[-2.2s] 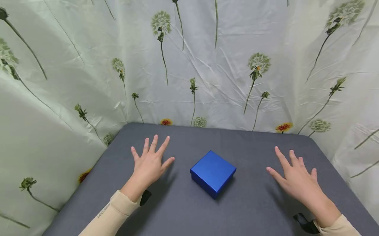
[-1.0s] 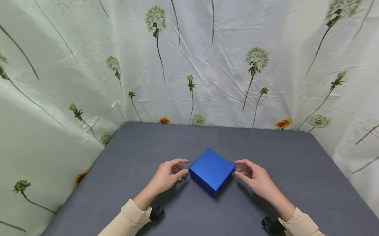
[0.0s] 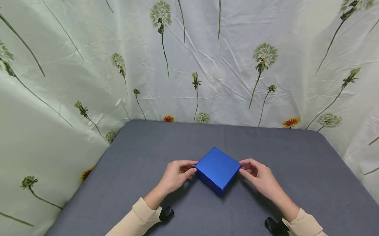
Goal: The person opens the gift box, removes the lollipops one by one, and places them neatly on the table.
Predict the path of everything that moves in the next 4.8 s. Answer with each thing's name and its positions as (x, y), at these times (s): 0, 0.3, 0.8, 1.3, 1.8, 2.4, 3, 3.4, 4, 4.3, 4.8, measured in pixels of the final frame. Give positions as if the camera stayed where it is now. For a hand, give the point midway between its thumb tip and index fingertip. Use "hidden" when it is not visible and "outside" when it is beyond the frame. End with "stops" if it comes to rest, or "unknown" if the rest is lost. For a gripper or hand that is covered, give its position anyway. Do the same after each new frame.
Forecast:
blue gift box lid: (218, 168) (219, 167) (219, 165) (219, 160) (217, 155) (212, 151) (206, 150) (204, 147) (200, 147) (198, 147) (193, 147)
left hand: (196, 168) (197, 167) (197, 165) (197, 159) (193, 154) (186, 149) (180, 146) (177, 146) (173, 147) (170, 147) (164, 146)
right hand: (238, 168) (239, 167) (240, 165) (241, 160) (240, 156) (235, 152) (230, 152) (228, 152) (225, 152) (223, 150) (217, 152)

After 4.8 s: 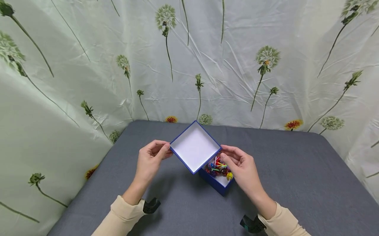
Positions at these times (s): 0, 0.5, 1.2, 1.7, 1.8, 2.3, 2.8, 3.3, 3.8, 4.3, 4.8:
blue gift box lid: (195, 147) (187, 148) (167, 157) (161, 163) (160, 164) (159, 168) stops
left hand: (168, 146) (161, 147) (144, 155) (138, 161) (137, 162) (138, 167) (137, 169) (137, 171) (137, 171) (137, 166) (145, 163)
right hand: (219, 152) (209, 156) (188, 166) (179, 172) (177, 173) (175, 175) (174, 176) (174, 177) (174, 176) (173, 180) (181, 183)

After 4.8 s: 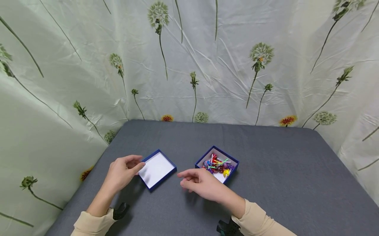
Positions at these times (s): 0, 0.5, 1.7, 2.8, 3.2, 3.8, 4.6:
left hand: (141, 162) (158, 161) (187, 165) (196, 165) stops
right hand: (178, 181) (197, 174) (223, 154) (220, 154) (215, 155) (212, 155) (210, 157)

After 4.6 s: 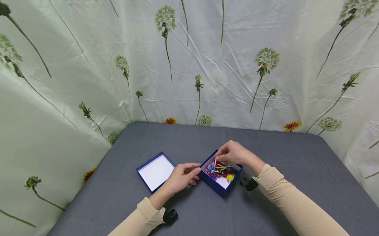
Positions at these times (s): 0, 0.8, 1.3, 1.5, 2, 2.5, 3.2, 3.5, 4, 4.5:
purple lollipop with white stick: (213, 176) (213, 175) (214, 173) (213, 172) (211, 167) (212, 162) (217, 156) (220, 154) (231, 152) (239, 153)
right hand: (214, 160) (214, 161) (214, 159) (214, 158) (214, 155) (217, 151) (225, 149) (230, 149) (243, 150) (252, 152)

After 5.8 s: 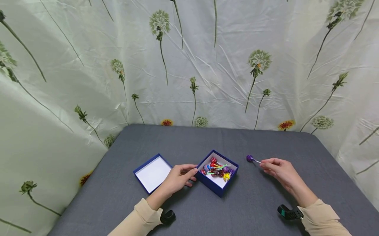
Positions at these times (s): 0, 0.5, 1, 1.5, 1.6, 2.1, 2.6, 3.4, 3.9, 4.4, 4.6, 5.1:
right hand: (259, 165) (258, 169) (254, 174) (254, 174) (254, 174) (254, 174) (254, 174) (252, 165) (243, 163) (234, 163) (231, 164) (227, 166)

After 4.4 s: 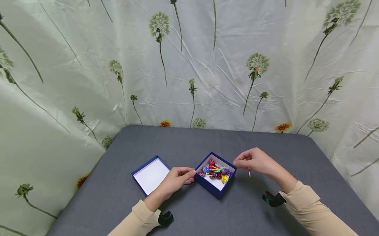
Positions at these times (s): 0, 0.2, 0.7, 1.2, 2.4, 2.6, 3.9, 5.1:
red lollipop with green stick: (213, 176) (213, 176) (213, 176) (213, 176) (212, 173) (212, 172) (212, 167) (216, 161)
right hand: (233, 165) (229, 166) (226, 168) (224, 169) (222, 168) (221, 168) (223, 163) (229, 160)

